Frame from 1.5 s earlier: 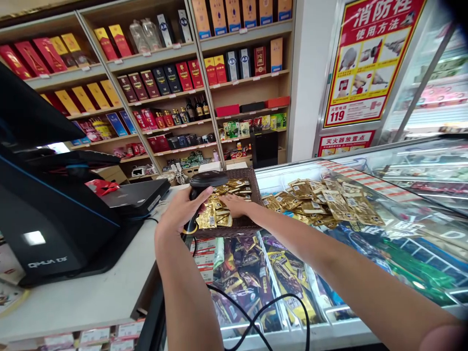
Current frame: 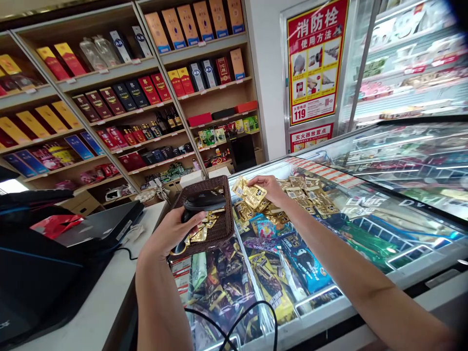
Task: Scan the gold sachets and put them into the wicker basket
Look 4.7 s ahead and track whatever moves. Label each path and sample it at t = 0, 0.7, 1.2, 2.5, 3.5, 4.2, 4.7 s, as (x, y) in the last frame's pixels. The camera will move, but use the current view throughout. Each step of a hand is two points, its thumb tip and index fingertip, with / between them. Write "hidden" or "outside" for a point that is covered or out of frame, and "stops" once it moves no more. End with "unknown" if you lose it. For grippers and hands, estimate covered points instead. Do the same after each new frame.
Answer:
black barcode scanner: (201, 203) (201, 204) (188, 204) (191, 198) (228, 204) (214, 205) (195, 207)
gold sachet: hidden hidden hidden (239, 217) (255, 204) (261, 203) (258, 233)
left hand: (208, 213)/(198, 228) (207, 214)/(197, 227) (194, 214)/(186, 226) (198, 208)/(191, 219) (234, 217)/(221, 225) (220, 217)/(208, 226) (204, 215)/(194, 228)
right hand: (248, 188)/(248, 187) (296, 179)/(293, 178) unknown

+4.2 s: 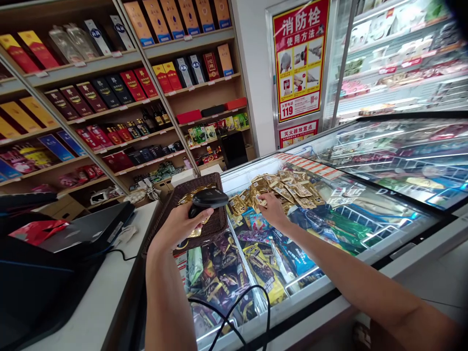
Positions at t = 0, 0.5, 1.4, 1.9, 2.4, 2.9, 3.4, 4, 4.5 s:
black barcode scanner: (207, 201) (189, 203) (168, 203) (186, 198) (210, 208) (214, 209) (216, 208) (198, 208) (149, 210)
gold sachet: (252, 198) (250, 226) (250, 226) (250, 226) (250, 226) (250, 226) (250, 226) hidden hidden
gold sachet: hidden hidden (201, 204) (238, 199) (258, 206) (263, 206) (262, 205) (259, 218) hidden
left hand: (213, 211)/(202, 221) (197, 211)/(188, 224) (176, 210)/(171, 223) (192, 208)/(185, 218) (214, 221)/(203, 229) (217, 223)/(205, 231) (220, 222)/(207, 231) (204, 220)/(193, 231) (160, 215)/(159, 226)
right hand: (260, 204)/(257, 199) (254, 212)/(249, 212) (209, 203)/(209, 204) (247, 199)/(253, 198) (255, 191)/(260, 198) (257, 188)/(260, 196) (259, 187)/(260, 195) (254, 206)/(256, 202) (201, 214)/(207, 214)

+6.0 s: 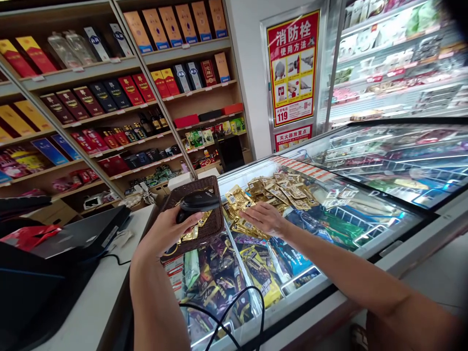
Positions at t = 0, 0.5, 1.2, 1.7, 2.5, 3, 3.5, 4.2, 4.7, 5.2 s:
black barcode scanner: (197, 204) (197, 203) (181, 205) (159, 210) (175, 207) (210, 216) (212, 214) (180, 213) (144, 218) (151, 214)
gold sachet: (240, 202) (241, 204) (247, 218) hidden hidden hidden hidden hidden hidden hidden
gold sachet: hidden hidden hidden (191, 224) (225, 210) (249, 213) (250, 212) (246, 214) hidden hidden
gold sachet: hidden hidden hidden hidden hidden hidden hidden hidden (174, 232) (183, 228)
left hand: (203, 215)/(193, 225) (206, 213)/(192, 227) (187, 217)/(178, 229) (165, 219)/(160, 234) (179, 218)/(172, 231) (212, 228)/(201, 235) (215, 227)/(203, 232) (183, 225)/(176, 234) (151, 223)/(149, 237) (156, 224)/(154, 235)
right hand: (248, 217)/(239, 217) (248, 216)/(240, 217) (265, 221)/(266, 227) (188, 224)/(195, 223) (229, 193)/(231, 194) (246, 195)/(248, 199) (247, 195)/(250, 199) (249, 204)/(249, 204) (174, 238)/(181, 233) (180, 227)/(190, 217)

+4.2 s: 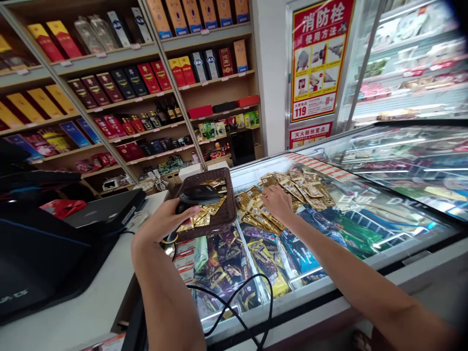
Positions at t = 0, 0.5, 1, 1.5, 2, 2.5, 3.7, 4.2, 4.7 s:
black barcode scanner: (197, 197) (164, 198) (170, 196) (214, 192) (228, 192) (228, 192) (178, 196) (180, 194) (212, 193)
gold sachet: hidden (187, 217) (196, 213) (261, 201) (264, 197) (275, 186) hidden hidden hidden
gold sachet: hidden hidden hidden hidden hidden hidden (209, 209) (207, 198) hidden
left hand: (201, 209)/(192, 217) (170, 204)/(167, 217) (176, 205)/(172, 216) (220, 202)/(209, 211) (232, 207)/(218, 214) (232, 204)/(218, 213) (186, 203)/(178, 214) (188, 202)/(181, 212) (216, 205)/(206, 212)
right hand: (261, 197)/(261, 197) (187, 222)/(193, 218) (194, 212)/(203, 203) (267, 197)/(275, 203) (273, 194)/(282, 204) (282, 188)/(284, 187) (219, 206)/(216, 204) (213, 201)/(213, 198) unknown

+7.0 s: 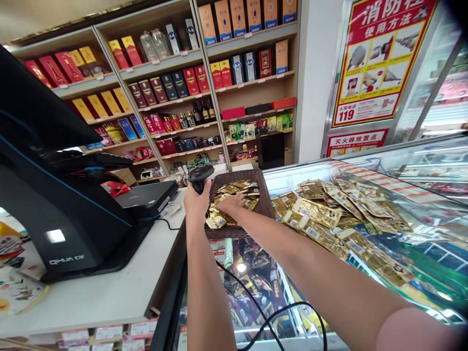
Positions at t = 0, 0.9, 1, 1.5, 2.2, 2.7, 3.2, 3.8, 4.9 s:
black barcode scanner: hidden (240, 175) (239, 176) (233, 171) (224, 177) (220, 181) (233, 175) (254, 171) (241, 173)
gold sachet: hidden (285, 162) (281, 163) (308, 157) (320, 206) (320, 206) hidden hidden hidden
gold sachet: hidden hidden hidden hidden hidden hidden (267, 179) (284, 172) (314, 207)
right hand: (216, 204)/(228, 201) (277, 167)/(275, 167) (275, 167)/(273, 168) (296, 167)/(296, 163) (301, 180)/(300, 178) unknown

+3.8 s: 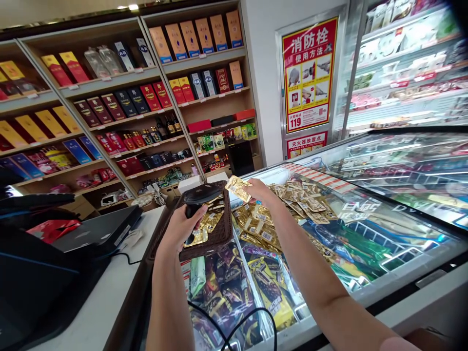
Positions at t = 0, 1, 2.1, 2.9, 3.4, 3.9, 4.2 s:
black barcode scanner: (201, 197) (190, 200) (160, 211) (187, 203) (208, 208) (205, 207) (193, 206)
gold sachet: (238, 188) (265, 216) (265, 216) hidden hidden hidden hidden
gold sachet: hidden hidden (189, 238) (244, 193) (247, 201) (256, 206) (266, 214)
left hand: (210, 206)/(200, 220) (200, 210)/(191, 221) (172, 216)/(164, 228) (196, 214)/(186, 226) (217, 220)/(203, 230) (213, 220)/(201, 229) (201, 219)/(189, 228)
right hand: (241, 189)/(242, 189) (263, 193)/(266, 190) (198, 248)/(192, 235) (244, 185)/(245, 183) (245, 189)/(244, 192) (257, 192)/(255, 194) (277, 190)/(277, 186)

